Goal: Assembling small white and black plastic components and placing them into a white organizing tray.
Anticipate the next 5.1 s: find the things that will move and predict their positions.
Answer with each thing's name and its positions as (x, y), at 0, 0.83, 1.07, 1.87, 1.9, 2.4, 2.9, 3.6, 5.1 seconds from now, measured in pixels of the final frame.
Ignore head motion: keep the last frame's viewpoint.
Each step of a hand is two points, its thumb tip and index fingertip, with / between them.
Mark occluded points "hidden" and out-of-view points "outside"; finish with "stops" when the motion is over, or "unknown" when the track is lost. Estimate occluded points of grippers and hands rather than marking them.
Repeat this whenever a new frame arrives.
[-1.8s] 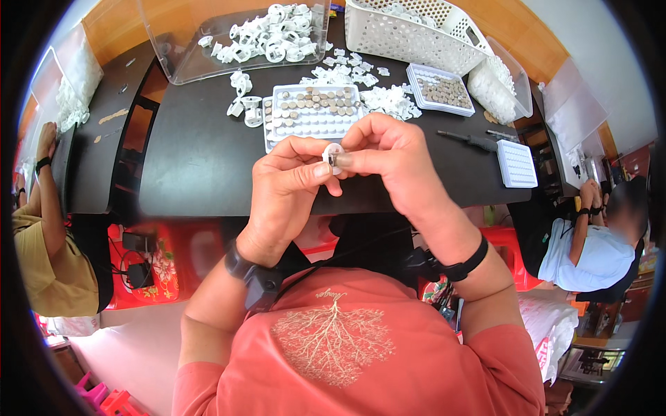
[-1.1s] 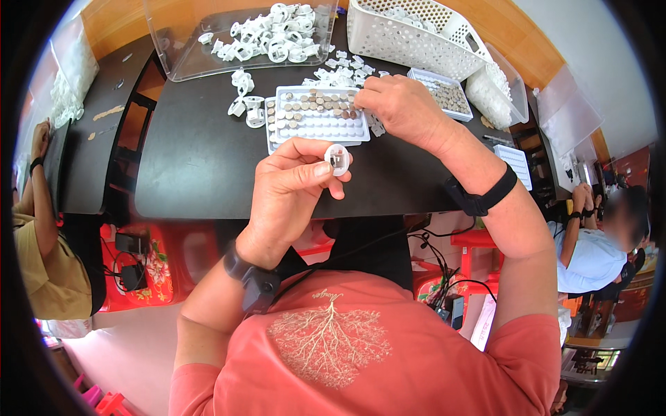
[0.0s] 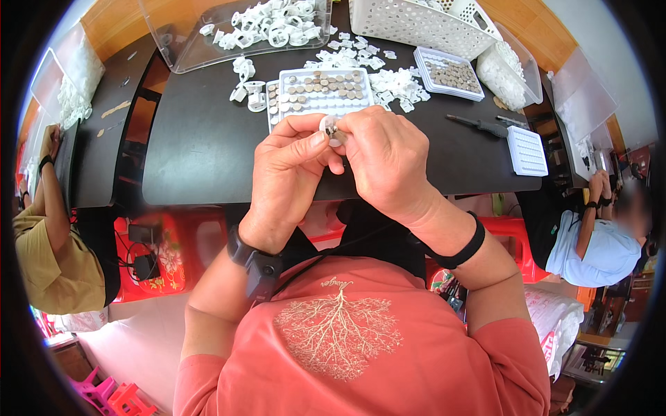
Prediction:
left hand: (318, 132)/(327, 122) (316, 131)/(326, 121) (315, 130)/(326, 121) (324, 138)/(330, 119) (327, 140)/(330, 120) (344, 149)/(334, 126) (324, 138)/(328, 123) (318, 141)/(325, 125) (306, 133)/(320, 115)
right hand: (344, 142)/(353, 131) (342, 132)/(349, 132) (339, 129)/(346, 132) (341, 131)/(344, 127) (342, 131)/(344, 127) (350, 133)/(348, 129) (342, 146)/(342, 134) (336, 154)/(340, 142) (409, 179)/(412, 170)

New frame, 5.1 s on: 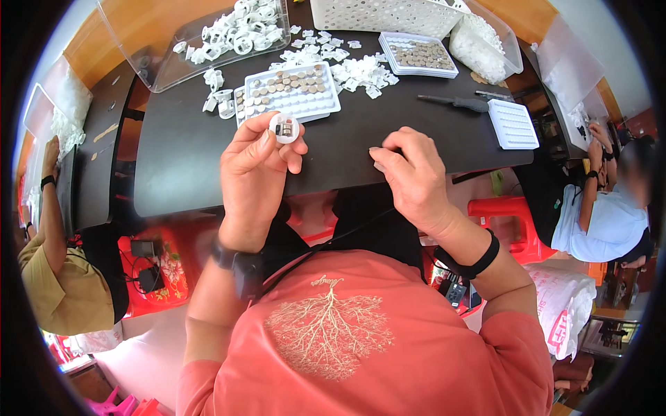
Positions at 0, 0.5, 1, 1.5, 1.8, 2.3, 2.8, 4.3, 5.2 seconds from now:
white plastic ring housing: (210, 104) (210, 104) (210, 104) (210, 104) (210, 104) (210, 104) (210, 104) (259, 91) (298, 134)
small white plastic cover: hidden (376, 160) (372, 156) (284, 125) (283, 124) (286, 127) (296, 129) hidden hidden
left hand: (265, 132)/(280, 114) (262, 132)/(276, 112) (263, 133)/(278, 112) (264, 133)/(279, 112) (264, 130)/(281, 111) (267, 134)/(282, 116) (279, 135)/(286, 121) (249, 126)/(279, 97) (284, 140)/(290, 122)
right hand: (382, 165)/(382, 155) (376, 187)/(383, 162) (375, 162)/(376, 152) (290, 119)/(287, 117) (290, 119)/(287, 117) (304, 124)/(297, 122) (294, 127)/(309, 129) (288, 94)/(278, 88) (310, 150)/(310, 122)

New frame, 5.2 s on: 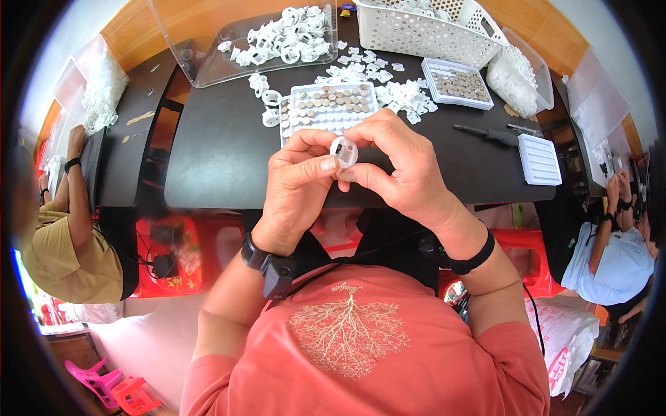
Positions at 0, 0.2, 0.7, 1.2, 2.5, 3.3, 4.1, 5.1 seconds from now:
white plastic ring housing: (343, 152) (348, 155) (347, 158) (348, 166) (337, 149) (337, 158) stops
silver button battery: hidden hidden hidden hidden (354, 133) (341, 161) (342, 162) (345, 156)
left hand: (329, 156)/(335, 138) (332, 155)/(341, 141) (328, 160)/(341, 146) (332, 169)/(336, 155) (320, 155)/(328, 143) (326, 162)/(330, 150) (327, 168)/(330, 152) (327, 165)/(333, 146)
right hand: (351, 168)/(356, 143) (356, 170)/(362, 146) (356, 172)/(359, 150) (361, 180)/(357, 156) (368, 132)/(366, 126) (349, 164)/(349, 156) (348, 159)/(351, 148) (359, 153)/(363, 152)

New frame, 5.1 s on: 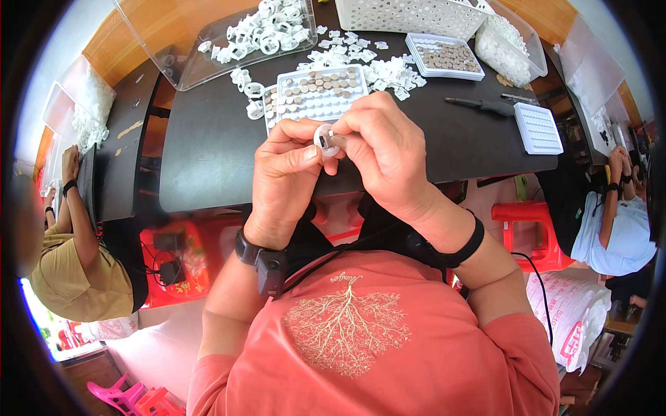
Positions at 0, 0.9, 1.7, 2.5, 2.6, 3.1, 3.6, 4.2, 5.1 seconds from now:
white plastic ring housing: (327, 139) (326, 145) hidden (288, 143) (289, 141) (289, 140) (290, 142) (285, 136) (317, 131)
silver button battery: (331, 139) (330, 146) hidden (292, 145) (293, 143) hidden hidden hidden hidden
silver button battery: hidden hidden hidden hidden (292, 122) (293, 139) (294, 144) (287, 138) (320, 130)
right hand: (346, 134)/(348, 132) (331, 148)/(339, 137) (302, 98)/(295, 99) (304, 111)/(306, 102) (302, 119)/(305, 112) (309, 133)/(305, 134) (301, 143)/(306, 139) (295, 140)/(298, 138) (320, 123)/(319, 117)

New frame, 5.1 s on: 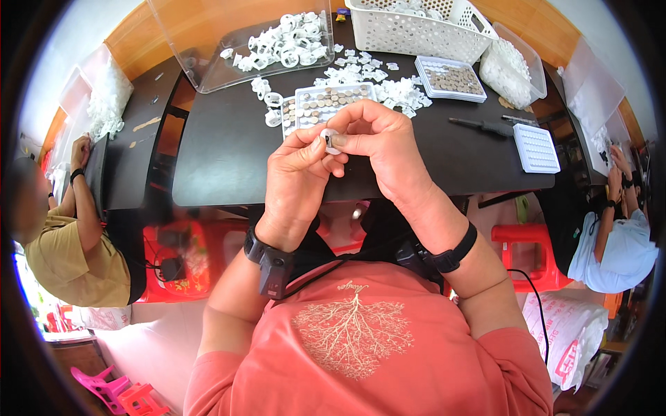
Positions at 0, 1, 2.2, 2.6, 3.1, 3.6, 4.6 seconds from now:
white plastic ring housing: (331, 141) (330, 142) (342, 147) (348, 148) (353, 127) (353, 126) (339, 146)
left hand: (317, 138)/(326, 128) (314, 142)/(325, 126) (330, 146)/(336, 134) (337, 149)/(339, 133) (347, 136)/(345, 115) (340, 128)/(343, 112) (329, 150)/(331, 135)
right hand: (335, 133)/(335, 129) (351, 146)/(347, 142) (359, 153)/(363, 147) (363, 155)/(366, 148) (361, 142)/(367, 136) (370, 142)/(373, 135) (356, 153)/(358, 151)

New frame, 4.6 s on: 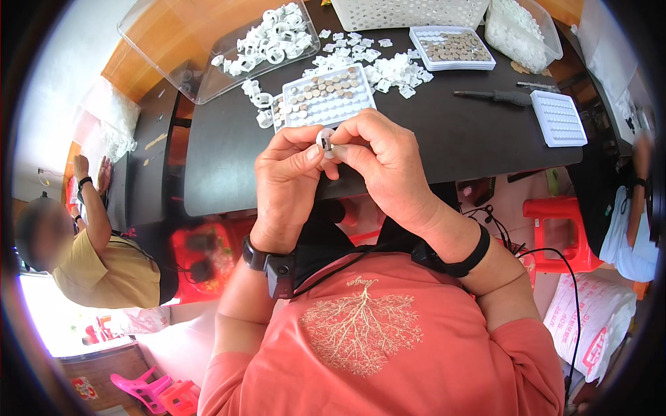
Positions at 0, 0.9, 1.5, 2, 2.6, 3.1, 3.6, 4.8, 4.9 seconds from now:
white plastic ring housing: (326, 141) (331, 152) (317, 149) (297, 142) stops
left hand: (315, 148)/(318, 130) (316, 158)/(329, 141) (302, 155)/(315, 138) (283, 149)/(296, 129) (281, 149)/(292, 131) (285, 144)/(293, 129) (289, 145)/(296, 131) (285, 140)/(294, 130) (286, 140)/(295, 130)
right hand: (345, 146)/(346, 144) (332, 150)/(334, 139) (323, 147)/(325, 142) (311, 116)/(312, 117) (315, 111)/(314, 106) (308, 133)/(310, 127) (310, 147)/(310, 140) (314, 139)/(312, 138) (313, 138)/(314, 137)

